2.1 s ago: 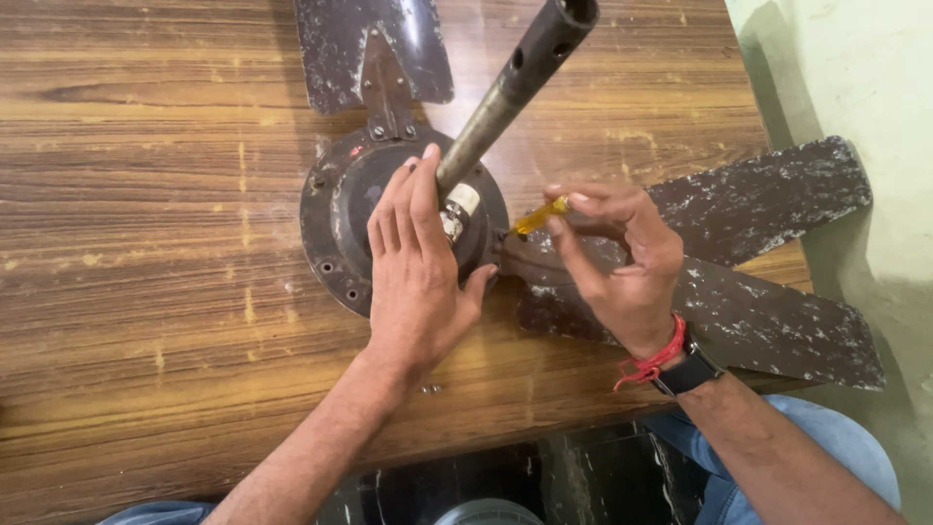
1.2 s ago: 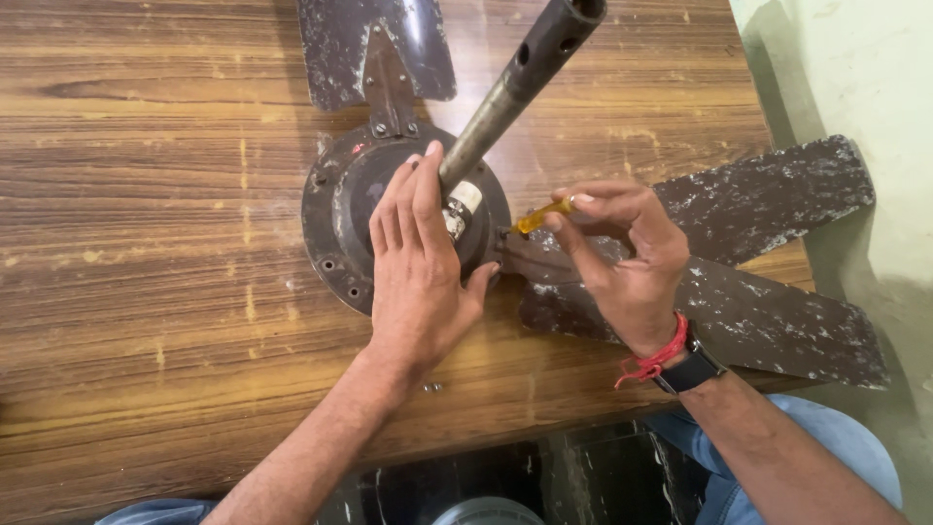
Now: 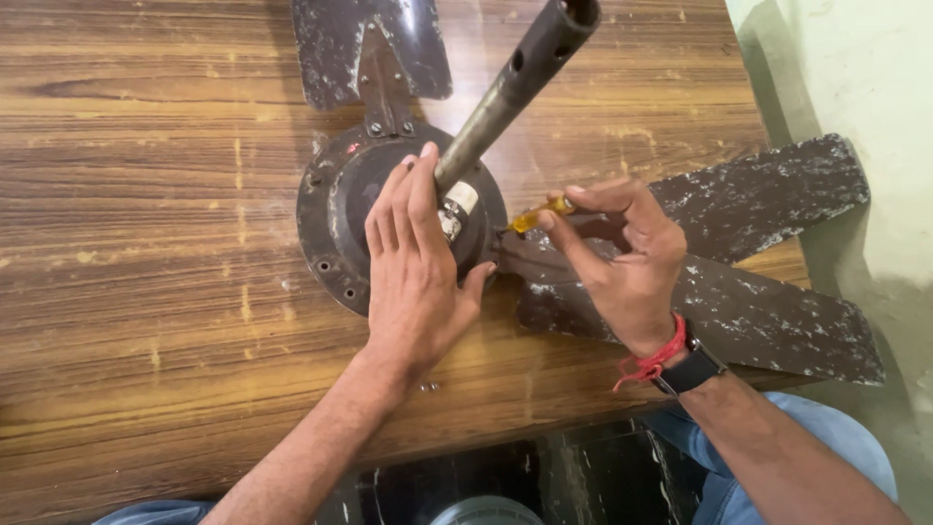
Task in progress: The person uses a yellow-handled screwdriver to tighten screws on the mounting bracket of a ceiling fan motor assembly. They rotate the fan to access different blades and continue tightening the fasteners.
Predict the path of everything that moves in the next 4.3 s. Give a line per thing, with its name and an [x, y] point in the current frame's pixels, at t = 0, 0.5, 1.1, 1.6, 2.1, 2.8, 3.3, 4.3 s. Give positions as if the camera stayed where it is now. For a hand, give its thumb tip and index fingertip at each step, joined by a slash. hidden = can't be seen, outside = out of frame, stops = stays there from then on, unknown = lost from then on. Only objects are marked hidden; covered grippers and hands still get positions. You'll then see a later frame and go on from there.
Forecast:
yellow-handled screwdriver: [535, 217] [532, 216] [530, 217] [531, 220] [553, 198] [551, 239] stops
worn brown fan blade: [698, 305] [698, 305] [698, 305] [698, 305] [698, 305] [697, 281] [694, 278] [690, 259]
left hand: [481, 266]/[424, 158] [482, 267]/[422, 161] [482, 265]/[422, 161] [483, 262]/[422, 160] [481, 261]/[414, 156] [485, 257]/[419, 175] stops
right hand: [551, 218]/[570, 197] [541, 227]/[555, 195] [540, 228]/[557, 202] [543, 232]/[565, 209] [573, 206]/[598, 180] [523, 283]/[523, 223] [519, 273]/[517, 218] [521, 270]/[520, 219]

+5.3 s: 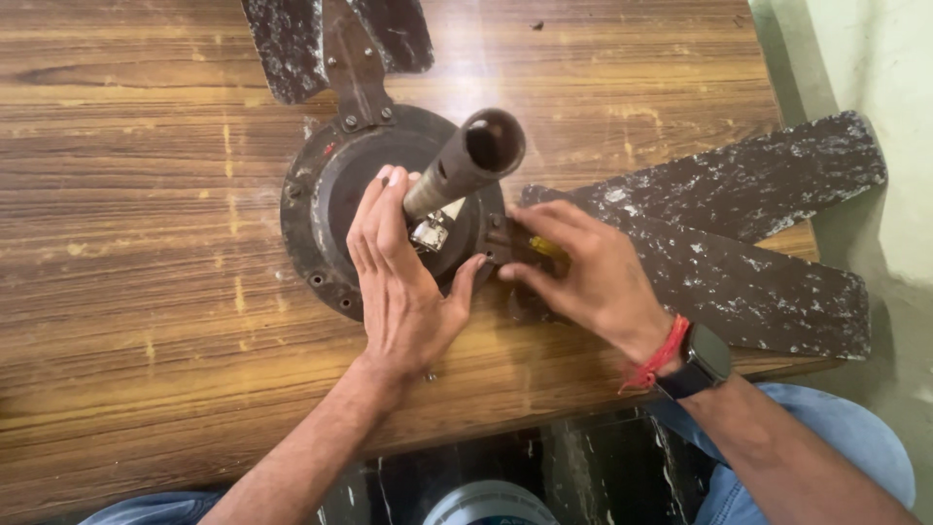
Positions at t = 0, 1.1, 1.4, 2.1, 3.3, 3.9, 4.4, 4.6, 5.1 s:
yellow-handled screwdriver: [541, 246] [473, 383] [529, 318] [533, 271] [530, 273] [551, 253] [537, 232] [536, 237] [528, 242]
worn brown fan blade: [688, 283] [667, 295] stops
small metal screw: [432, 376] hidden hidden [488, 257] stops
right hand: [505, 276]/[508, 213] [451, 395]/[454, 381] [500, 316]/[493, 308] [508, 270]/[498, 253] [500, 275]/[502, 256] [518, 257]/[506, 225] [548, 234]/[555, 194] [547, 240]/[543, 203] [554, 248]/[542, 223]

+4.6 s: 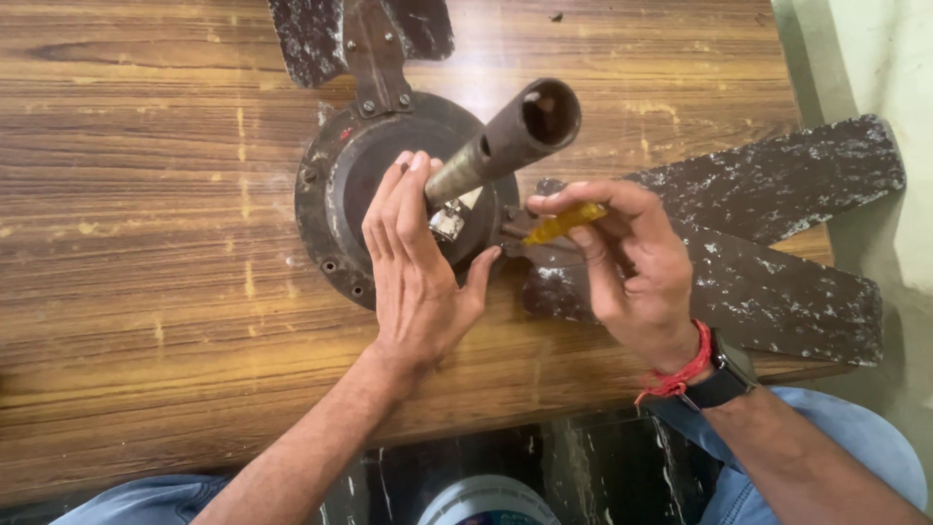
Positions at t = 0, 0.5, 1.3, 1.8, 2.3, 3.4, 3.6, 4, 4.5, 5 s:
yellow-handled screwdriver: [561, 225] [552, 231] [547, 237] [540, 241] [537, 243] stops
right hand: [571, 229]/[572, 190] [577, 237]/[569, 211] [572, 240]/[561, 221] [549, 255]/[569, 226] [549, 261]/[570, 241] [553, 264]/[563, 256] [549, 268]/[567, 255] [551, 261]/[572, 249] stops

